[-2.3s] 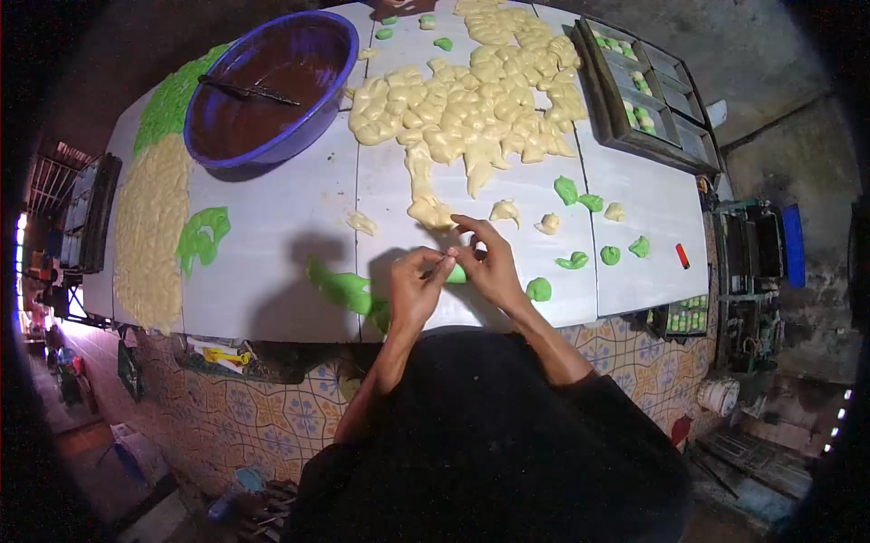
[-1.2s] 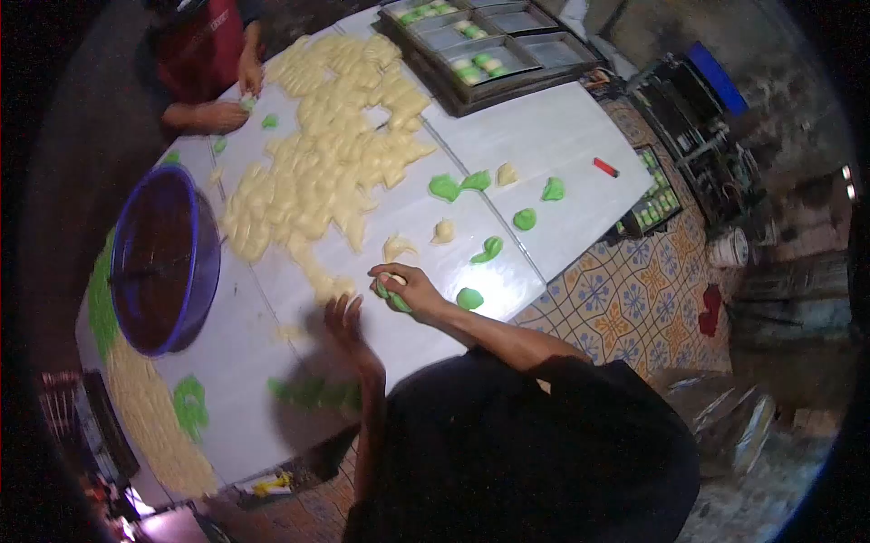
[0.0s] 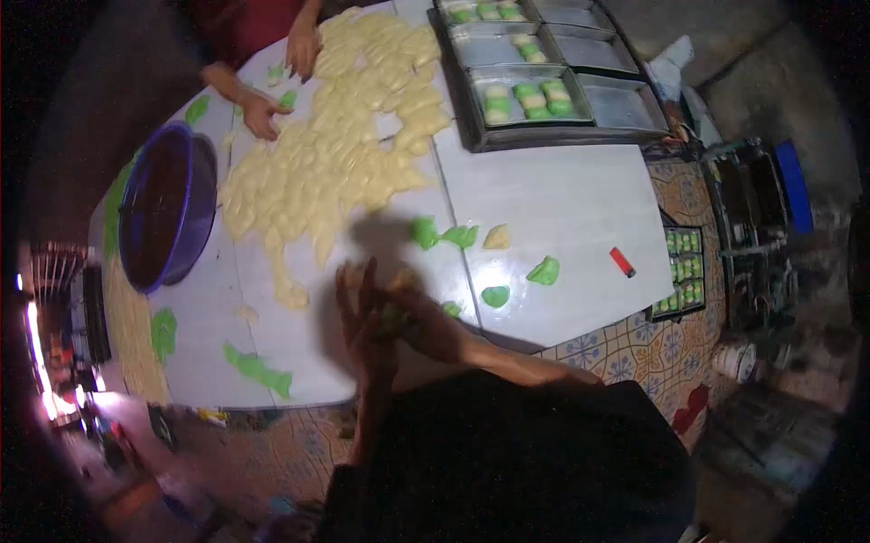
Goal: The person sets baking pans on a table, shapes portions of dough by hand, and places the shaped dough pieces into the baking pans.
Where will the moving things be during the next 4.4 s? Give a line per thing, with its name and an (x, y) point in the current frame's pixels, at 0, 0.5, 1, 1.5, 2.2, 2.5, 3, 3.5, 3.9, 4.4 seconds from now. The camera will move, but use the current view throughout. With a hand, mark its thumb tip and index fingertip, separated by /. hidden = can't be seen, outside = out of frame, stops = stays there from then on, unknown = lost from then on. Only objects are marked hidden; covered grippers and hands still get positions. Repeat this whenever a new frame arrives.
green and cream striped dough roll: (556, 98) (556, 98) (550, 97) (616, 105) stops
round green dough piece: (391, 320) (352, 338) hidden hidden (403, 279) (328, 326) (168, 231) (180, 247) (268, 329) (342, 367)
left hand: (376, 299)/(351, 269) (337, 328)/(345, 310) (413, 308)/(423, 297) (393, 288)/(415, 303) (366, 300)/(366, 265) (326, 332)/(319, 317) (145, 232)/(168, 226) (143, 232)/(189, 228) (255, 340)/(253, 316) (327, 359)/(305, 339)
right hand: (400, 311)/(387, 285) (343, 360)/(329, 313) (546, 91)/(548, 78) (612, 95)/(606, 83) (400, 298)/(384, 264) (302, 326)/(296, 308) (236, 345)/(248, 270) (236, 290)/(246, 257) (284, 343)/(268, 330) (328, 360)/(322, 338)

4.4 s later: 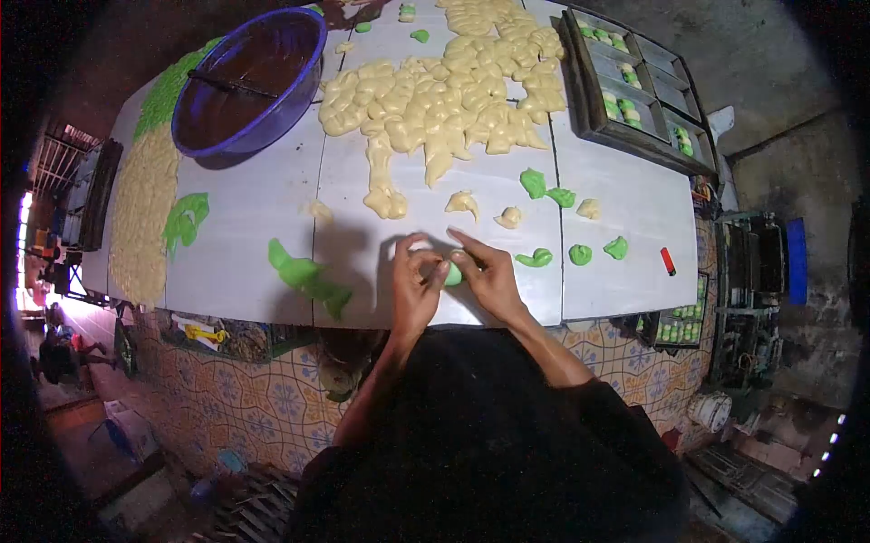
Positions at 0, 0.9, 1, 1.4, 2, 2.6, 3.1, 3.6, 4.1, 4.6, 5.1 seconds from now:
cream dough piece: (462, 204) (448, 205) (427, 221) (413, 232) (287, 105) (379, 193) (427, 268) (449, 240) (447, 247) stops
curled green dough piece: (536, 258) (536, 258) (536, 258) (536, 258) (536, 258) (536, 258) (536, 258) (536, 258) (530, 259) (428, 228) hidden
left hand: (444, 259)/(425, 233) (418, 250)/(414, 229) (414, 239)/(405, 216) (370, 217)/(396, 208) (285, 48)/(298, 81) (347, 182)/(364, 174) (415, 250)/(419, 256) (418, 255)/(409, 237) (448, 250)/(443, 227) (422, 235)/(416, 213) (399, 236)/(402, 223)
right hand: (451, 258)/(449, 236) (450, 214)/(441, 196) (429, 224)/(421, 202) (373, 229)/(372, 193) (375, 172)/(389, 147) (382, 205)/(378, 187) (424, 262)/(417, 247) (460, 252)/(443, 238) (529, 256)/(539, 235) (429, 228)/(424, 210) (514, 231)/(517, 212)

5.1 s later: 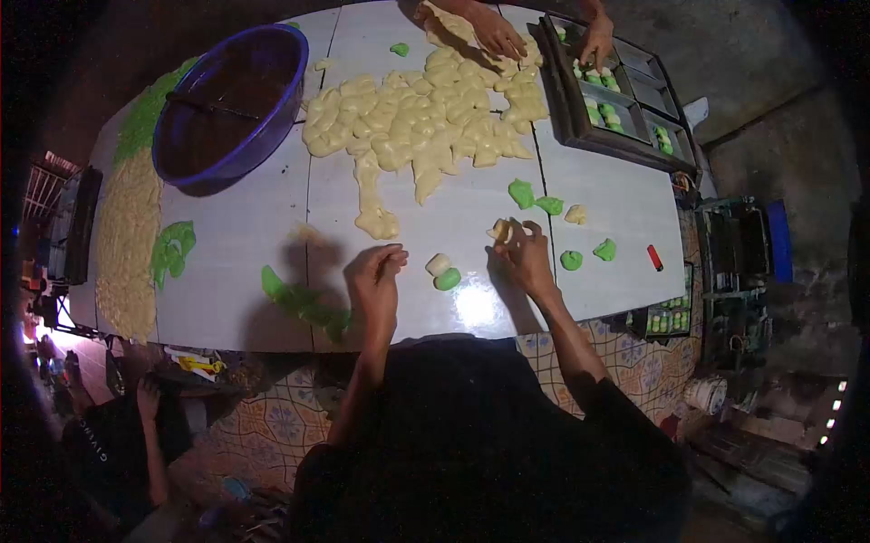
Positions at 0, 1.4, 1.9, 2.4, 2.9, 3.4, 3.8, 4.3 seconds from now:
round green dough piece: (447, 278) (447, 278) (447, 278) (447, 278) (447, 278) (442, 280) (510, 249) hidden
cream dough piece: (438, 265) (438, 265) (438, 265) (438, 265) (438, 265) (436, 263) (497, 234) hidden
cream dough piece: (502, 232) (273, 122) (370, 203) (430, 278) (457, 297) (490, 276) (515, 260) hidden
left hand: (397, 257)/(398, 244) (264, 74)/(280, 104) (333, 183)/(355, 182) (428, 268)/(416, 252) (421, 294)/(406, 268) (406, 280)/(394, 268) (418, 281)/(414, 274) (429, 269)/(422, 263)
right hand: (508, 243)/(509, 225) (370, 173)/(374, 150) (386, 200)/(382, 190) (438, 275)/(431, 263) (469, 309)/(461, 266) (441, 300)/(459, 250) (514, 224)/(502, 212) (623, 115)/(627, 102)

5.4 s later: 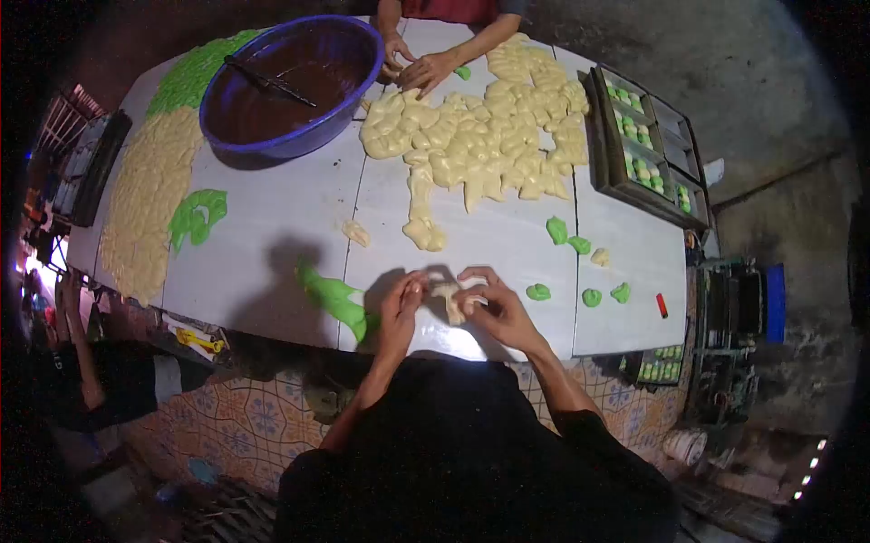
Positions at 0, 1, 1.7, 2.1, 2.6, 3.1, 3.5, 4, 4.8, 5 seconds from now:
curled green dough piece: (538, 292) (538, 292) (538, 292) (538, 292) (538, 292) (495, 290) (462, 268) (454, 248) (442, 217) (481, 262)
cream dough piece: (450, 299) (324, 108) (436, 225) (489, 285) (497, 307) hidden hidden hidden hidden hidden
left hand: (419, 283)/(422, 268) (334, 64)/(335, 86) (426, 214)/(431, 207) (486, 275)/(485, 276) (490, 321)/(482, 284) (471, 301)/(472, 285) (439, 262)/(447, 254) (329, 59)/(331, 80) (438, 220)/(442, 209) (472, 259)/(475, 251)
right hand: (463, 308)/(457, 292) (439, 205)/(443, 172) (445, 232)/(439, 218) (495, 284)/(492, 268) (502, 313)/(497, 292) (502, 293)/(499, 279) (446, 260)/(435, 245) (463, 198)/(464, 165) (459, 236)/(457, 220) (490, 258)/(489, 241)

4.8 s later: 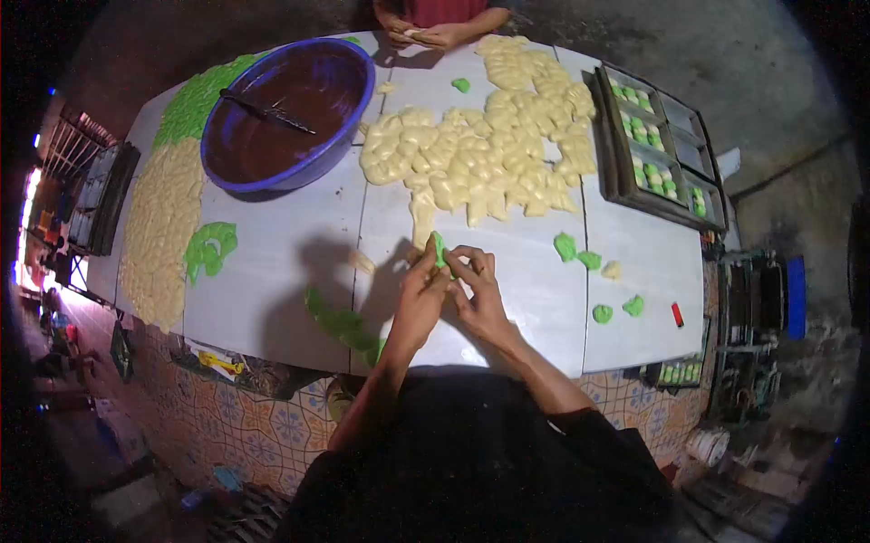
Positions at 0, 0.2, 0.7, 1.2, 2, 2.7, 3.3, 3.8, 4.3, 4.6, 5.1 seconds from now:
curled green dough piece: (438, 251) (477, 296) (500, 364) (506, 317) stops
cream dough piece: (421, 239) (421, 239) (421, 239) (421, 239) (412, 264) (385, 369) (433, 296) (434, 267) (299, 137) (319, 138) (439, 265)
small cream dough ball: hidden hidden hidden hidden (576, 309) (553, 287) stops
cream dough piece: hidden hidden hidden hidden hidden (408, 305) hidden hidden (448, 286) stops
left hand: (431, 257)/(438, 242) (467, 295)/(471, 285) (501, 347)/(494, 329) (408, 315)/(408, 306) (407, 278)/(412, 259) (370, 356)/(385, 350) (411, 292)/(417, 266) (383, 264)/(421, 248) (319, 102)/(307, 120) (303, 94)/(321, 128) (434, 269)/(439, 254)
right hand: (454, 271)/(453, 253) (485, 292)/(484, 276) (502, 347)/(492, 325) (518, 320)/(509, 302) (579, 298)/(565, 291) (406, 317)/(407, 312) (431, 297)/(427, 275) (410, 270)/(396, 236) (450, 216)/(440, 194) (437, 209)/(432, 192) (460, 279)/(455, 267)

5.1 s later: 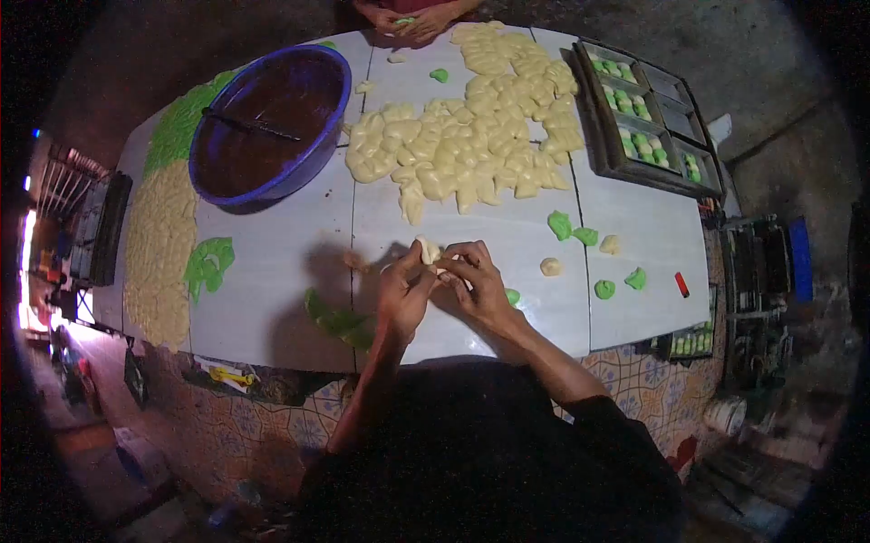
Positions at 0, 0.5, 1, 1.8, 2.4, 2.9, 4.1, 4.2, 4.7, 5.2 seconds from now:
curled green dough piece: (511, 296) (509, 296) (507, 296) (642, 252) (683, 165) stops
cream dough piece: hidden hidden (513, 316) (685, 258) (705, 212) (717, 177) hidden hidden hidden hidden
cream dough piece: (431, 255) (496, 309) (515, 283) (646, 237) (682, 157) (682, 157) hidden hidden hidden hidden
cream dough piece: (444, 276) (444, 276) (445, 275) (501, 279) (568, 261) (581, 253) (283, 171) (298, 155) (428, 266) (500, 322)
left hand: (425, 259)/(429, 244) (489, 312)/(481, 302) (454, 293)/(444, 275) (520, 263)/(524, 252) (584, 227)/(592, 223) (605, 253)/(593, 232) (274, 116)/(287, 163) (290, 140)/(283, 144) (430, 278)/(418, 248) (506, 308)/(501, 304)
right hand: (452, 267)/(445, 255) (499, 310)/(505, 283) (532, 281)/(523, 264) (652, 234)/(643, 223) (702, 166)/(698, 158) (609, 247)/(601, 226) (394, 223)/(399, 199) (394, 222)/(401, 196) (440, 282)/(426, 259) (519, 308)/(517, 285)

